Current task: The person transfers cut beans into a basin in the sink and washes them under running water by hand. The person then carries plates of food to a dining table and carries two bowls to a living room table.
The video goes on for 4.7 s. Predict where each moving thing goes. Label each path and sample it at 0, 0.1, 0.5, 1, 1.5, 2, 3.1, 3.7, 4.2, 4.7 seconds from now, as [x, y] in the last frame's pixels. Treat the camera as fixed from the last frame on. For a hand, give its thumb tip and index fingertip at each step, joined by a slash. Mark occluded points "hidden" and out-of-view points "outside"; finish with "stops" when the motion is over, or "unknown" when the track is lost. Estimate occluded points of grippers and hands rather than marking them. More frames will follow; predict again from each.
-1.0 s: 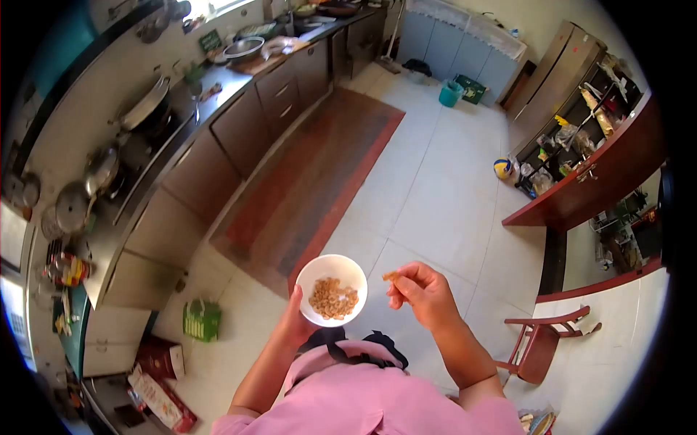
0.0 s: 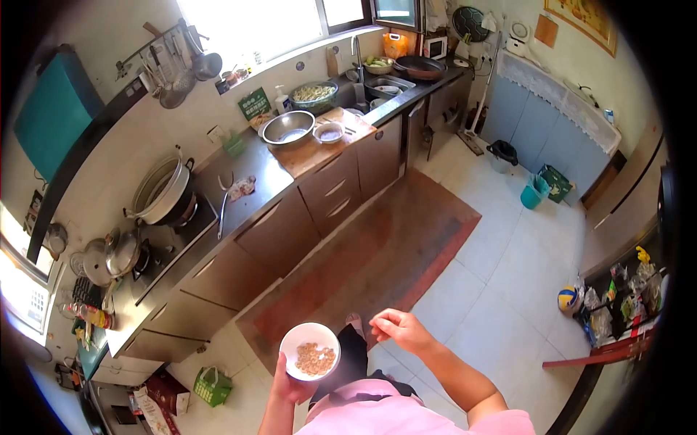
white bowl of golden food bits: [310, 351] [311, 321] [322, 218] [306, 185] [307, 171] hidden [324, 140] [469, 188] [585, 279] hidden
white bowl of dark brown sauce: [329, 133] [329, 133] [329, 133] [329, 133] [331, 131] [333, 123] [381, 124] [521, 228] [609, 371] hidden
left hand: [279, 352]/[308, 345] [282, 323]/[307, 318] [298, 215]/[315, 217] [289, 184]/[301, 189] [292, 168]/[298, 175] unknown
right hand: [379, 320]/[372, 324] [385, 300]/[380, 303] [396, 226]/[393, 230] [372, 165]/[371, 168] [343, 138]/[344, 141] [343, 134]/[341, 133] [391, 144]/[394, 144] [514, 253]/[514, 256] [601, 387]/[593, 391] unknown

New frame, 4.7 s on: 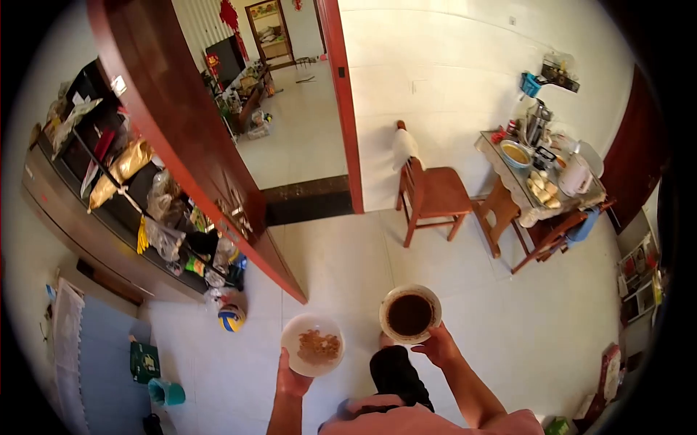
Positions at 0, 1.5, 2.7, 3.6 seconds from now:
white bowl of golden food bits: [313, 345] [248, 119] [305, 58] [361, 47]
white bowl of dark brown sauce: [411, 314] [291, 81] [356, 53] [386, 48]
left hand: [281, 347]/[301, 334] [238, 117]/[242, 123] [298, 54]/[303, 58] [358, 43]/[361, 48]
right hand: [430, 328]/[425, 314] [303, 96]/[302, 97] [359, 61]/[359, 62] [385, 55]/[386, 57]

